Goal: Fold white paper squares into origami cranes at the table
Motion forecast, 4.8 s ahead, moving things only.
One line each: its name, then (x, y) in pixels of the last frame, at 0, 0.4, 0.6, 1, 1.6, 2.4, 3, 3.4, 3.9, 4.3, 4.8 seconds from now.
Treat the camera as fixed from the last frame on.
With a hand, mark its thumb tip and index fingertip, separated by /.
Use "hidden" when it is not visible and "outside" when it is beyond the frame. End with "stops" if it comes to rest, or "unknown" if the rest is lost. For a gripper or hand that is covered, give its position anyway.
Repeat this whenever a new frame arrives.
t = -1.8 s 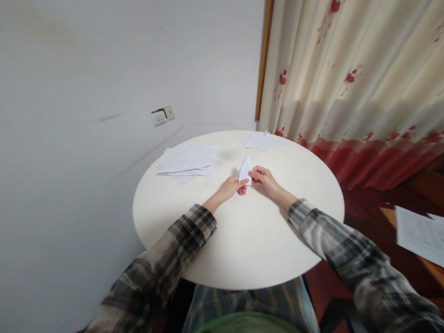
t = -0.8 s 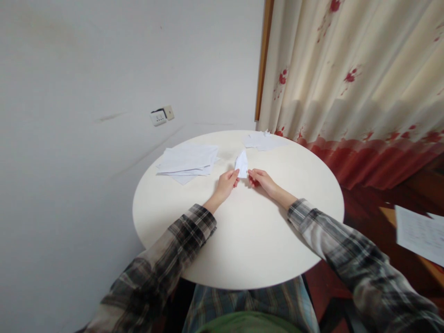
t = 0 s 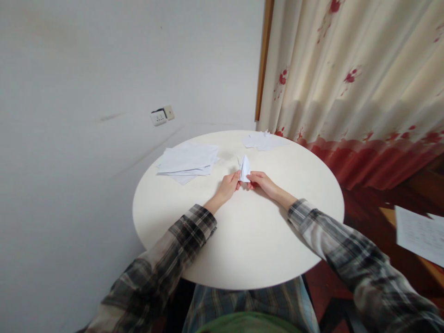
left hand: (240, 171)/(241, 184) (245, 174)/(243, 186) (246, 176)/(244, 188) (247, 177)/(241, 190) (243, 175)/(244, 182) (243, 174)/(240, 178) (244, 175)/(242, 168) (245, 176)/(246, 175) (244, 176)/(244, 177) (245, 177)/(243, 178) (250, 179)/(248, 180)
right hand: (246, 176)/(249, 183) (246, 177)/(248, 183) (246, 180)/(248, 185) (244, 186)/(247, 187) (248, 182)/(245, 181) (248, 181)/(246, 180) (247, 180)/(246, 181) (246, 180)/(245, 181) (245, 180)/(243, 174) unknown

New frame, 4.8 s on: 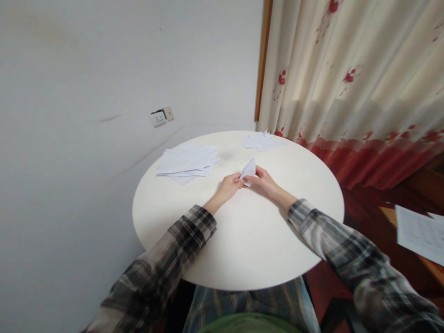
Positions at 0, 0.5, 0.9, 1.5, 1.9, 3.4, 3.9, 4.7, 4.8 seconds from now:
white origami paper crane: (248, 171) (251, 175) (251, 176) (251, 176) (251, 177) (250, 180) (251, 179) (250, 175) (247, 173)
right hand: (246, 177)/(245, 173) (245, 180)/(239, 177) (245, 179)/(240, 176) (247, 175)/(242, 173) (248, 174)/(243, 172) (254, 167)/(248, 167) (256, 166)/(251, 163) (255, 166)/(249, 169) (251, 169)/(248, 174)

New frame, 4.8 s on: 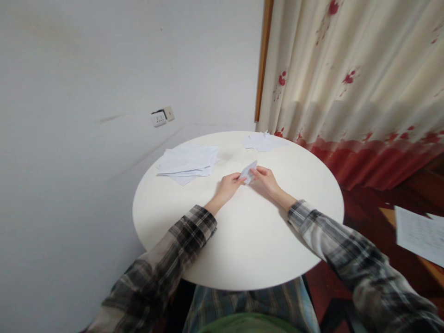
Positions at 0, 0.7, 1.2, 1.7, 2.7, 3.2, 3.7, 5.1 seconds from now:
left hand: (247, 178)/(247, 179) (244, 177)/(243, 168) (243, 175)/(240, 176) (245, 174)/(240, 173) (242, 175)/(241, 169) (240, 171)/(240, 173) (241, 174)/(242, 177) (242, 179)/(243, 175)
right hand: (251, 169)/(249, 174) (248, 175)/(247, 173) (248, 175)/(246, 175) (248, 175)/(248, 176) (250, 172)/(250, 171) (248, 174)/(247, 170) (249, 173)/(249, 175) (245, 181)/(242, 176)

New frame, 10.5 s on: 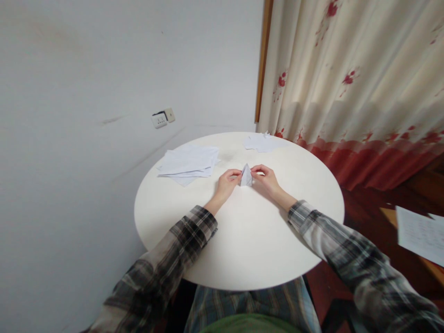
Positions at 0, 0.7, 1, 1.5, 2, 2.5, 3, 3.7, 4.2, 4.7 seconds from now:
left hand: (242, 176)/(242, 174) (233, 172)/(234, 172) (231, 170)/(233, 170) (233, 171)/(235, 170) (238, 173)/(240, 172) (240, 171)/(239, 172) (244, 175)/(241, 173) (243, 176)/(243, 175) (239, 173)/(238, 175) (242, 178)/(240, 179)

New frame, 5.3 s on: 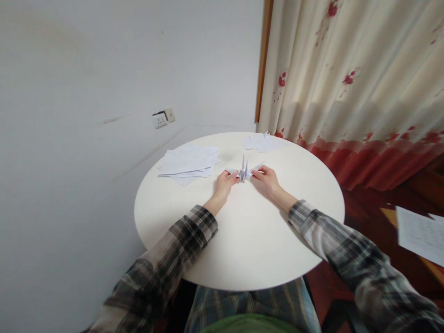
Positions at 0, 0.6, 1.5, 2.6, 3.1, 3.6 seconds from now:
white origami paper crane: (245, 172) (244, 170) (245, 176) (249, 180) stops
left hand: (239, 172)/(237, 173) (238, 171)/(237, 171) (238, 172)/(241, 170) (245, 176)/(247, 171) (242, 177)/(244, 176) (247, 177)/(246, 174)

